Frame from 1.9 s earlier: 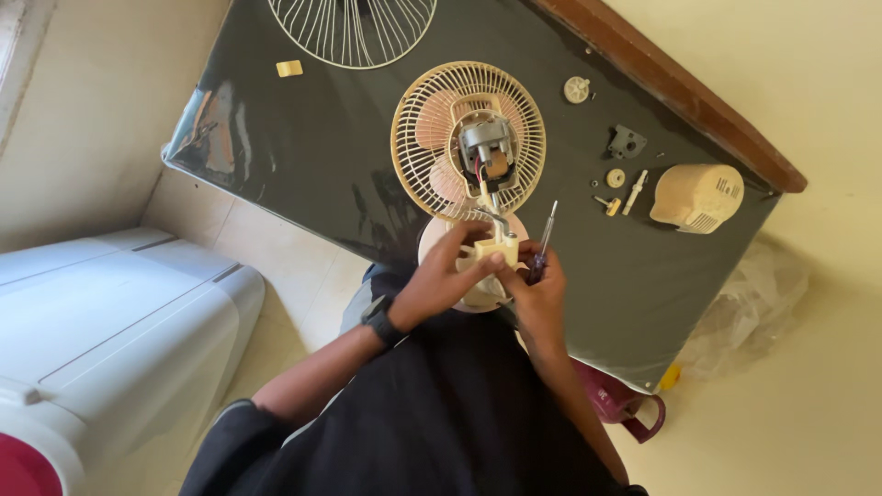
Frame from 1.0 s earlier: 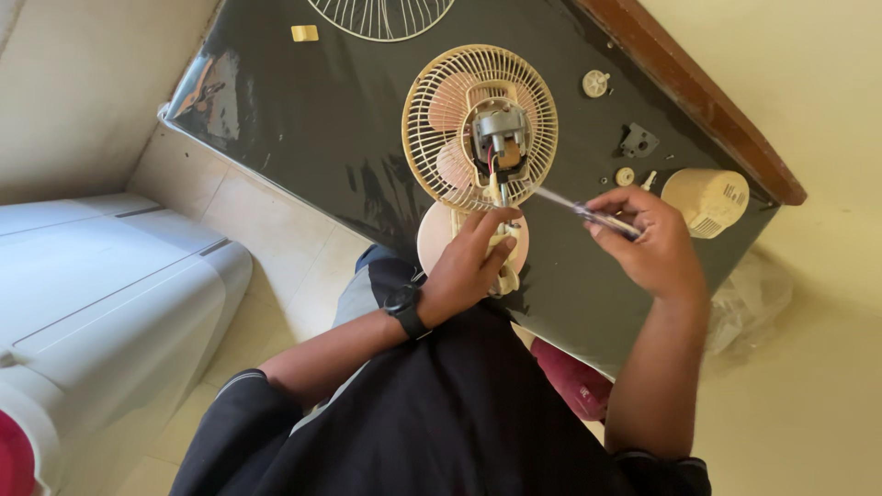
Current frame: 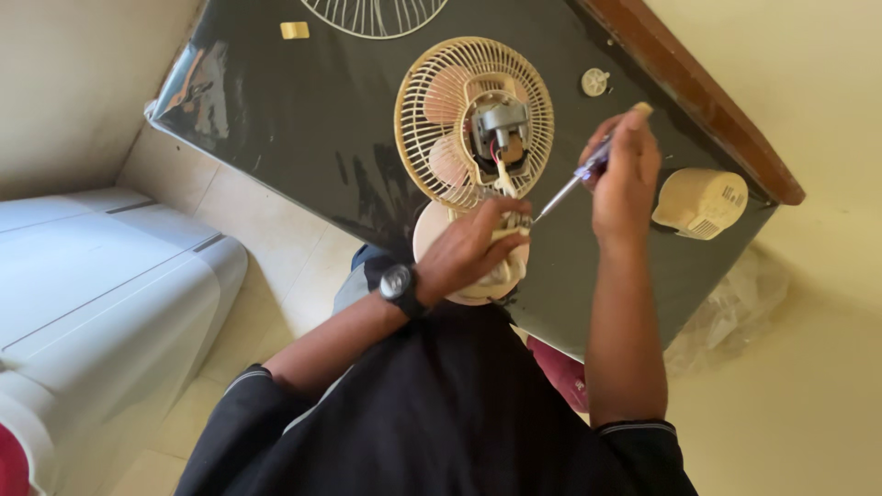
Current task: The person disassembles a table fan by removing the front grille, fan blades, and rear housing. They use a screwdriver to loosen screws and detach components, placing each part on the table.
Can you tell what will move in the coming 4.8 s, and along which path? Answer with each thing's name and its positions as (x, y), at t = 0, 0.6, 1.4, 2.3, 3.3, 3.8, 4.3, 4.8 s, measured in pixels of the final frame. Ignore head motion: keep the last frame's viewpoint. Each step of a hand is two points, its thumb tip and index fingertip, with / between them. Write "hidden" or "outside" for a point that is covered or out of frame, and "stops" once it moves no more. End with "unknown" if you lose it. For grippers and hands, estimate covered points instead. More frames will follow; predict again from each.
purple-handled screwdriver: (590, 167) (606, 216) (600, 192) (588, 193) (584, 181) (577, 184) stops
pink and cream fan base: (475, 252) (478, 224) stops
right hand: (638, 116)/(601, 139) (638, 213)/(618, 200) (636, 176)/(607, 172) (610, 172)/(589, 173) (600, 167)/(607, 133) (597, 152)/(585, 129) (610, 162)/(601, 138) (583, 147)/(589, 131)

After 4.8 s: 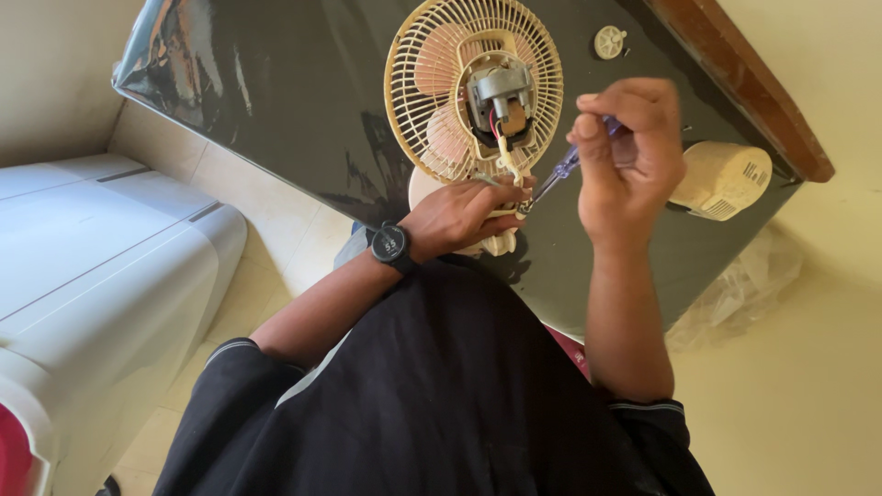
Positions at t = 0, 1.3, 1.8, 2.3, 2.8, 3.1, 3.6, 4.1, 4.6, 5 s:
purple-handled screwdriver: (571, 160) (570, 154) (580, 154) (581, 152) (586, 155) (590, 165) (598, 157) (679, 173) (560, 209) (567, 213)
right hand: (583, 122)/(590, 105) (588, 116)/(605, 92) (601, 123)/(646, 67) (600, 125)/(635, 71) (596, 121)/(650, 65) (617, 132)/(639, 102) (631, 119)/(658, 83) (689, 149)/(714, 122) (521, 212)/(537, 202) (532, 209)/(538, 201)

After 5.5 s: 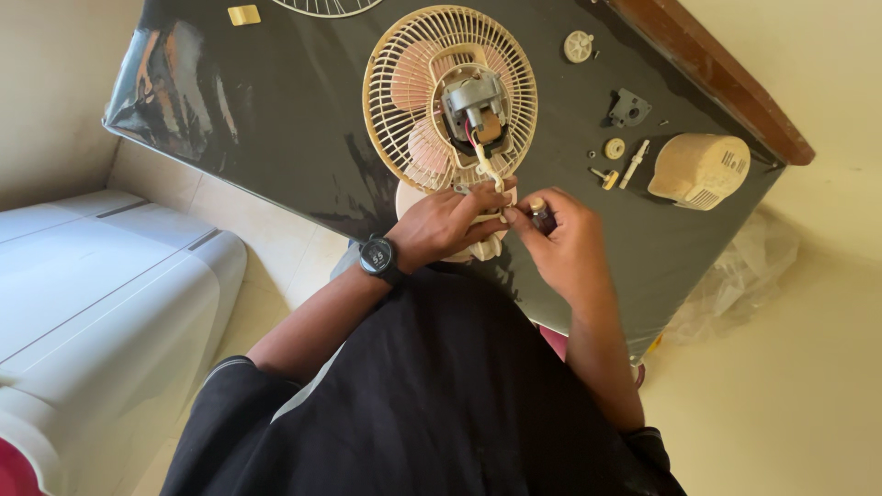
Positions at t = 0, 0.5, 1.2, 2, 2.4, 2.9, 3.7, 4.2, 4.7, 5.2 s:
purple-handled screwdriver: (542, 214) (537, 217) (539, 211) (523, 210) (524, 218) (551, 207) (561, 202) (581, 199) (595, 146) (591, 141)
grey linkage arm: hidden hidden hidden hidden hidden hidden hidden (469, 181) (501, 118) (525, 70)
small metal screw: hidden hidden hidden hidden hidden (504, 205) (519, 192) hidden hidden hidden
left hand: (499, 227)/(496, 195) (499, 228)/(496, 196) (502, 227)/(498, 193) (494, 228)/(500, 191) (500, 226)/(498, 193) (502, 229)/(495, 190) (503, 226)/(499, 189) (466, 208)/(480, 189) (580, 38)/(588, 31) (598, 42)/(607, 32)
right hand: (508, 213)/(520, 213) (507, 215)/(519, 208) (506, 213)/(514, 204) (505, 211)/(516, 197) (505, 213)/(524, 202) (510, 209)/(529, 186) (526, 199)/(547, 180) (549, 190)/(557, 193) (581, 104)/(583, 111) (594, 96)/(594, 87)

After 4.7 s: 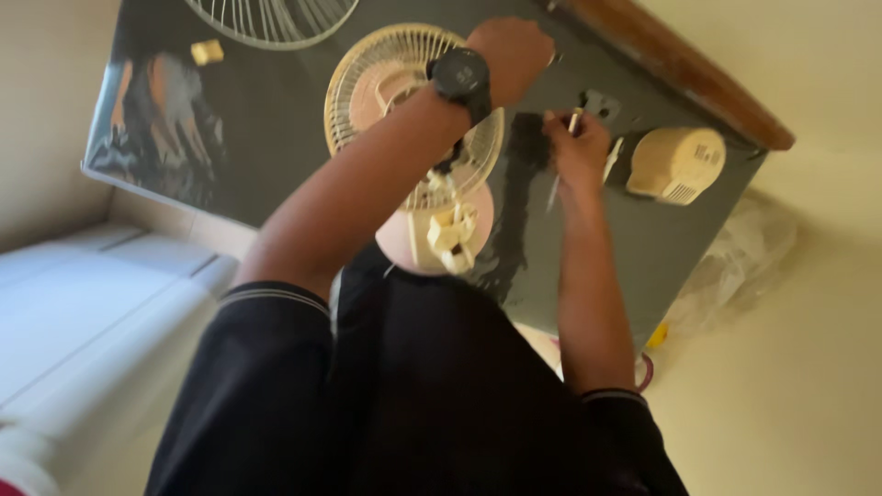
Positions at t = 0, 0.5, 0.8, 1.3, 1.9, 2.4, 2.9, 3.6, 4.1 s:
purple-handled screwdriver: (564, 158) (559, 154) (566, 196) (501, 224) (475, 228) (482, 226) (486, 234) (488, 254) (490, 268)
pink and cream fan base: (437, 231) (437, 231) (437, 231) (425, 234) (425, 238) (429, 239) (427, 244) (428, 237) (442, 284)
grey linkage arm: (472, 142) (495, 92) (510, 61) stops
left hand: (534, 59)/(541, 53) (555, 61)/(563, 50) (509, 33)/outside (378, 187)/(355, 162) (426, 240)/(426, 213) (420, 226)/(412, 199) (408, 216)/(400, 205) (437, 275)/(434, 240) (449, 275)/(443, 256)
right hand: (546, 119)/(549, 126) (558, 111)/(558, 102) (549, 165)/(548, 156) (468, 236)/(472, 205) (453, 232)/(453, 204) (462, 235)/(462, 210) (473, 239)/(467, 213) (439, 268)/(452, 235) (458, 275)/(474, 236)

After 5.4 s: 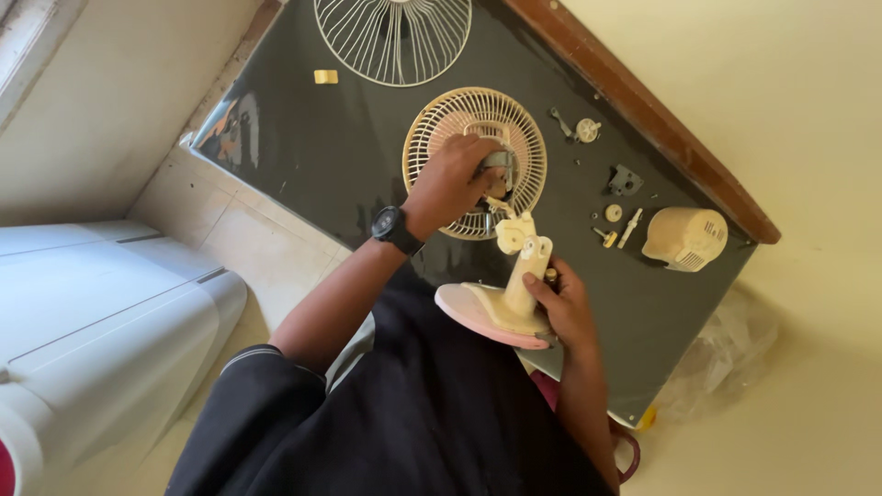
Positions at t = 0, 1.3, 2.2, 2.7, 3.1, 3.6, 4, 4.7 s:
purple-handled screwdriver: (551, 277) hidden (676, 393) (661, 407) (650, 396) (641, 368) stops
pink and cream fan base: (503, 303) (521, 303) (595, 345) (611, 349) (578, 332) (571, 325) stops
left hand: (499, 174)/(500, 150) (498, 332)/(522, 288) (560, 326)/(565, 303) (582, 329)/(593, 312) (586, 294)/(572, 286) (580, 293)/(570, 281) (582, 283)/(562, 276) (584, 284)/(564, 277)
right hand: (528, 275)/(530, 259) (542, 258)/(530, 255) (732, 408)/(697, 394) (674, 424)/(668, 407) (651, 409)/(658, 396) (647, 375)/(647, 363) stops

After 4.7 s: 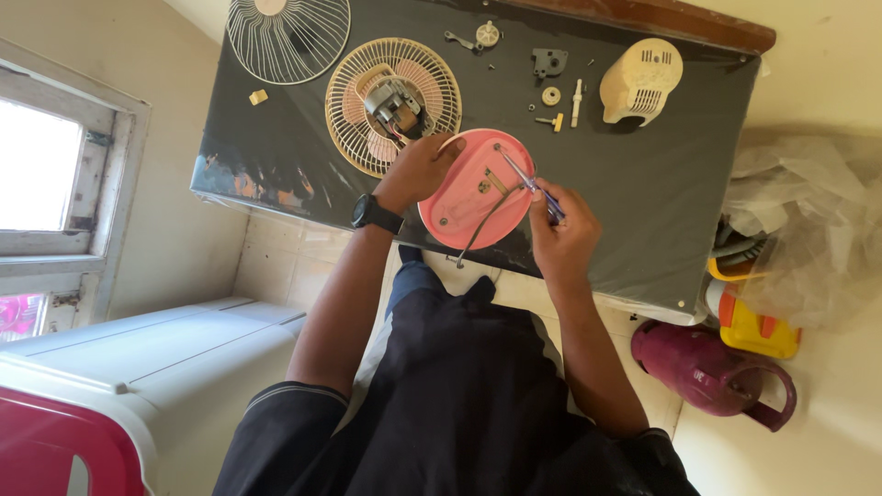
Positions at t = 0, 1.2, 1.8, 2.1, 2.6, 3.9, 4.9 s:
purple-handled screwdriver: (533, 186) (535, 171) (531, 171) (532, 165) (530, 169) (545, 169) (534, 162)
right hand: (538, 192)/(540, 184) (534, 177)/(563, 190) (533, 169)/(559, 189) (528, 175)/(555, 176) (531, 169)/(555, 181) (554, 160)/(567, 163) (531, 172)/(545, 164)

